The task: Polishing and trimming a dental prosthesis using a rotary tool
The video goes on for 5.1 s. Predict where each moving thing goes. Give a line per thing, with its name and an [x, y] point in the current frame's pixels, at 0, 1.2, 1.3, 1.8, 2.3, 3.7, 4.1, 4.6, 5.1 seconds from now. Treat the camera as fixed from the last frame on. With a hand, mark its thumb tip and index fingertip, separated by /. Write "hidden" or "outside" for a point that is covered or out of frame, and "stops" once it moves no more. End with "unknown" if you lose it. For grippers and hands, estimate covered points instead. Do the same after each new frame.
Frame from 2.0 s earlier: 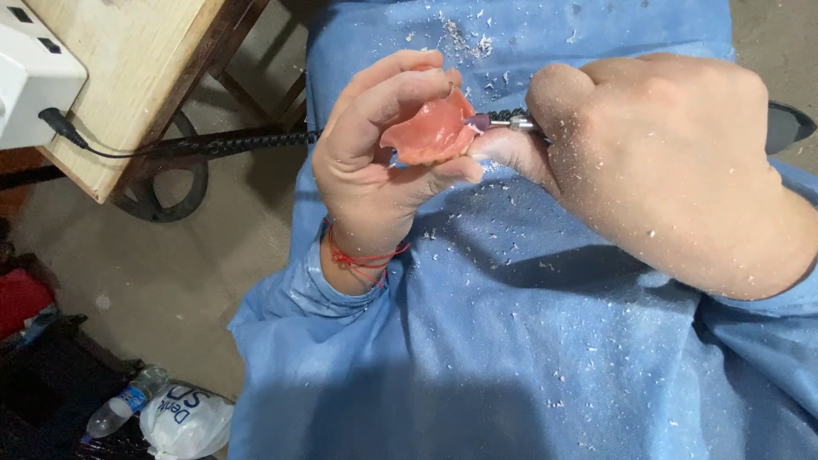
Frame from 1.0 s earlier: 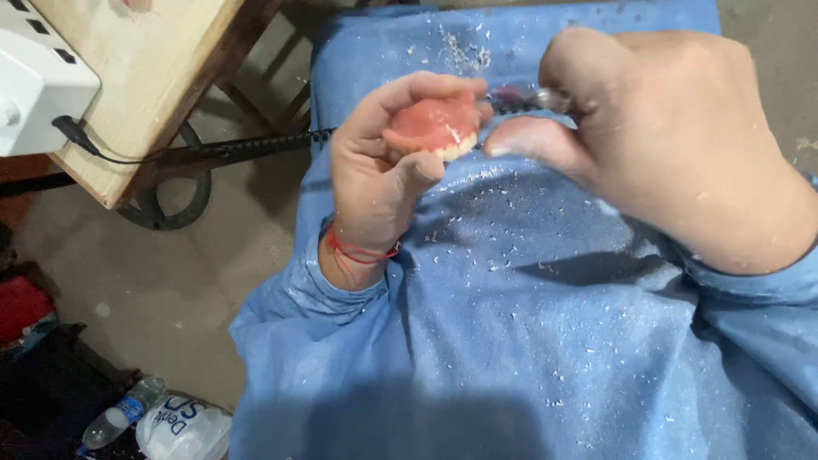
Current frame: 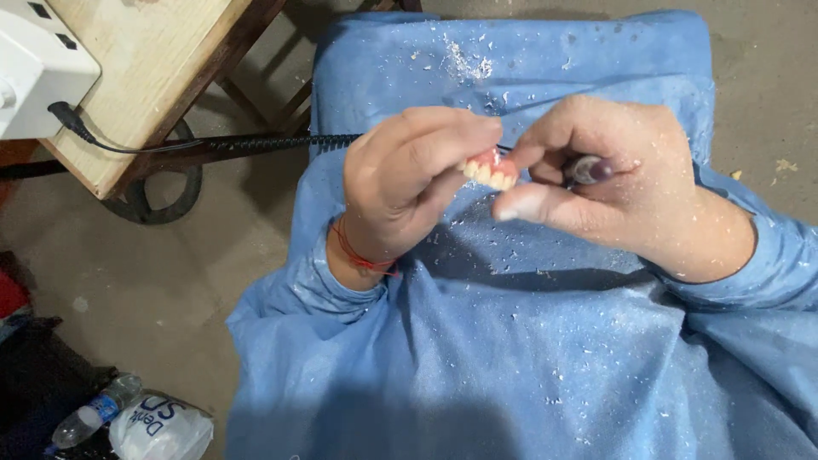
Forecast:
pink denture with white teeth: [491, 167] [504, 214] [506, 216] [506, 210] [507, 212] [506, 197] [496, 194] [489, 186] [486, 183]
corded rotary handpiece with purple bur: [587, 170] [535, 194] [537, 196] [547, 193] [546, 194] [545, 184] [548, 170] [546, 165] [543, 160]
left hand: [475, 157]/[489, 135] [503, 164]/[520, 172] [502, 170]/[520, 173] [503, 179]/[518, 158] [499, 165]/[518, 164] [497, 165]/[515, 151] [494, 160]/[505, 158] [498, 164]/[498, 154] [497, 159]/[487, 152]
right hand: [499, 206]/[521, 167] [539, 223]/[496, 198] [540, 220]/[504, 197] [542, 221]/[519, 194] [528, 211]/[520, 193] [538, 220]/[522, 201] [527, 205]/[566, 163] [521, 202]/[563, 161] [511, 205]/[566, 160]

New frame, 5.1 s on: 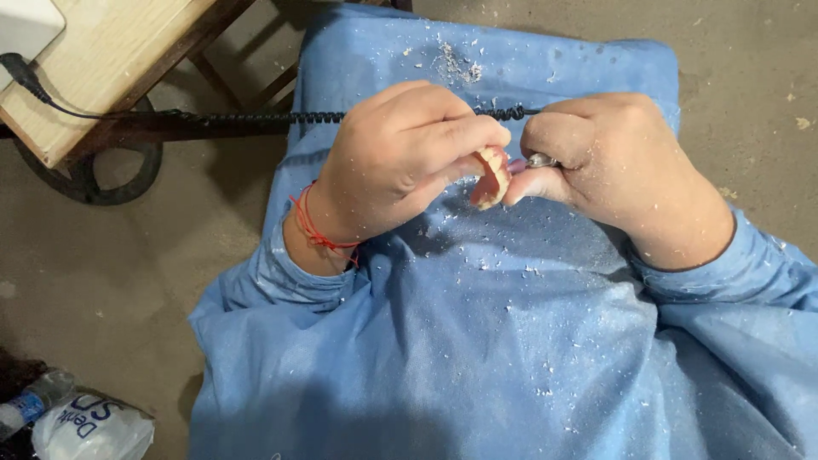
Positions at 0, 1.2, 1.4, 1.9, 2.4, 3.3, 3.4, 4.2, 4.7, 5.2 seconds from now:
pink denture with white teeth: [492, 176] [484, 159] [491, 159] [482, 157] [453, 151] stops
corded rotary handpiece with purple bur: [541, 161] [599, 184] [605, 187] [596, 193] [532, 174] [519, 166] stops
left hand: [505, 153]/[497, 145] [481, 213]/[511, 79] [484, 206]/[532, 94] [494, 208]/[528, 88] [479, 179]/[447, 70] [473, 158]/[459, 83] [473, 161]/[457, 83] [474, 166]/[456, 77] [482, 174]/[458, 76] [471, 165]/[459, 82]
right hand: [508, 202]/[561, 163] [502, 190]/[509, 162] [513, 194]/[512, 163] [500, 193]/[509, 146] [498, 203]/[558, 184] [480, 196]/[568, 184] [477, 196]/[568, 185] [472, 192]/[566, 176] stops

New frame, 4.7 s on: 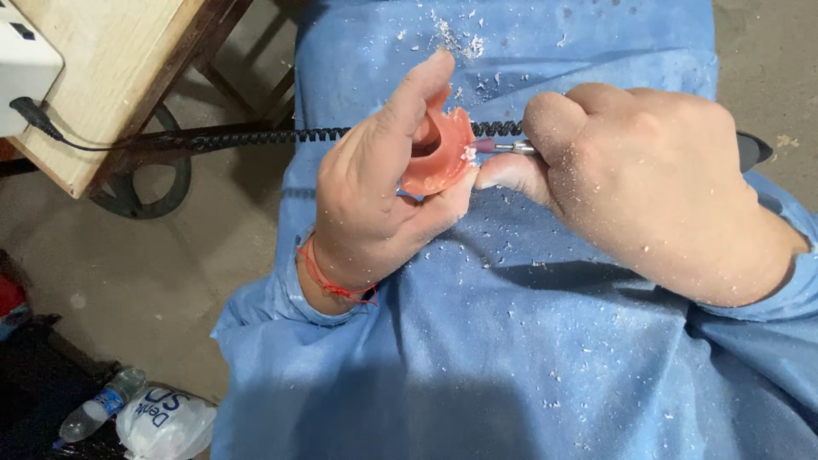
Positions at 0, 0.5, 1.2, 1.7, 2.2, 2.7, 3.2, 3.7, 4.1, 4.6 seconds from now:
pink denture with white teeth: [441, 148] [439, 149] [437, 135] [478, 149] [487, 158] [469, 166] [450, 150] [440, 148] [439, 142] [434, 136]
corded rotary handpiece with purple bur: [521, 147] [519, 146] [585, 122] [593, 169] [597, 177] [585, 201] [551, 163] [536, 148] [528, 136] [523, 129]
left hand: [475, 170]/[434, 68] [465, 160]/[436, 74] [469, 184]/[477, 68] [475, 180]/[477, 101] [469, 167]/[484, 127] [487, 230]/[513, 106] [479, 202]/[454, 68] [477, 188]/[425, 67] [472, 173]/[421, 53] [472, 166]/[416, 54]
right hand: [476, 184]/[581, 158] [475, 184]/[581, 157] [499, 176]/[528, 73] [493, 189]/[499, 141] [494, 203]/[506, 146] [499, 194]/[505, 166] [500, 197]/[573, 147] [480, 168]/[586, 156] [477, 160]/[590, 149] [471, 160]/[592, 141]

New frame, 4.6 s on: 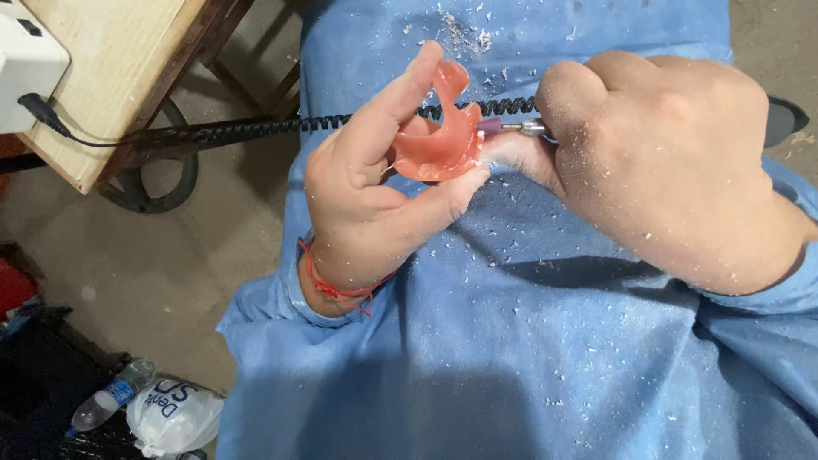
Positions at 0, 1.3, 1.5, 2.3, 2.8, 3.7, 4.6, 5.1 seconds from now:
pink denture with white teeth: [442, 135] [440, 131] [437, 127] [473, 161] [478, 175] [493, 208] [506, 200] [511, 204]
corded rotary handpiece with purple bur: [533, 128] [530, 123] [528, 118] [601, 189] [600, 202] [556, 164] [544, 180] [546, 183]
left hand: [480, 166]/[425, 53] [478, 168]/[427, 54] [476, 165]/[425, 51] [482, 214]/[498, 95] [491, 226]/[541, 126] [476, 188]/[512, 153] [494, 155]/[509, 145] [505, 167]/[510, 155]
right hand: [479, 159]/[604, 140] [472, 153]/[595, 134] [469, 150]/[599, 132] [503, 180]/[500, 147] [506, 195]/[505, 167] [548, 217]/[545, 169] [548, 209]/[526, 184] [552, 217]/[529, 183]

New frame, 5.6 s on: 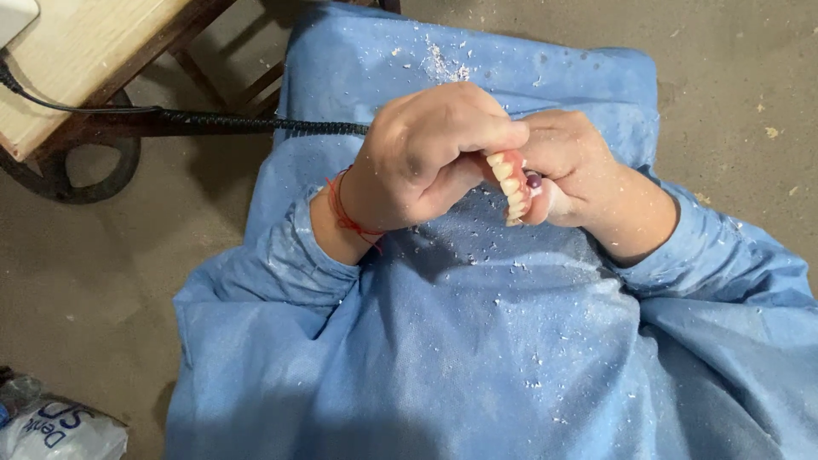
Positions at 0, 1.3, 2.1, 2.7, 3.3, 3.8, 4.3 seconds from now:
pink denture with white teeth: [511, 184] [514, 183] [513, 173] [503, 163] [499, 155] stops
corded rotary handpiece with purple bur: [533, 180] [539, 178] [547, 164] [546, 152] [544, 153] stops
left hand: [493, 142]/[519, 138] [500, 151]/[524, 136] [508, 140]/[514, 134] [507, 140]/[501, 132] [498, 134]/[496, 124] [494, 130]/[492, 124] [494, 124]/[495, 124]
right hand: [528, 196]/[518, 181] [531, 199]/[504, 168] [532, 200]/[544, 155] [522, 191]/[553, 156] [512, 181]/[553, 154] [505, 184]/[548, 155] [507, 179]/[555, 154]

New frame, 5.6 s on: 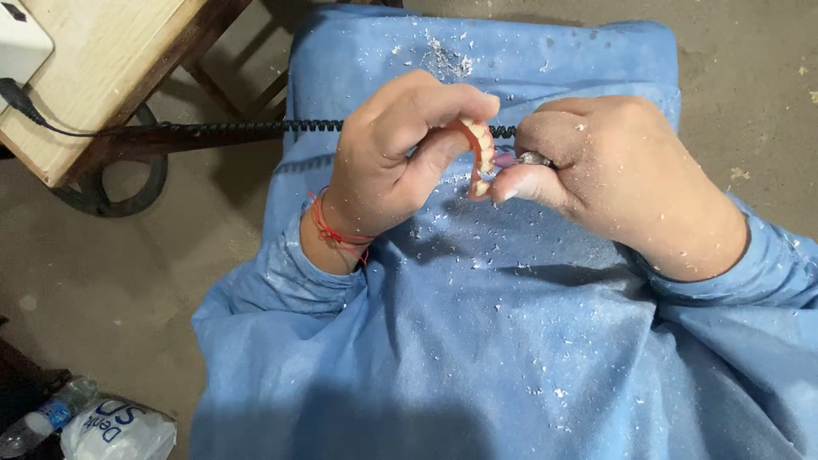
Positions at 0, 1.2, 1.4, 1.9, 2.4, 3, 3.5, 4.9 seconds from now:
pink denture with white teeth: [479, 156] [487, 198] [494, 204] [496, 215] [497, 206] [495, 198] [495, 198] [473, 168]
corded rotary handpiece with purple bur: [530, 157] [522, 194] [519, 207] [528, 198] [535, 196] [528, 198] [531, 187] [593, 177]
left hand: [467, 123]/[485, 108] [473, 160]/[498, 147] [486, 150]/[505, 153] [495, 166]/[511, 163] [492, 158]/[509, 154] [485, 153]/[515, 141] [490, 149]/[513, 147] [492, 196]/[469, 142]
right hand: [496, 188]/[543, 169] [503, 228]/[498, 186] [514, 234]/[506, 195] [502, 223]/[507, 227] [499, 221]/[523, 200] [506, 217]/[523, 191] [500, 224]/[518, 198] [504, 185]/[507, 163]

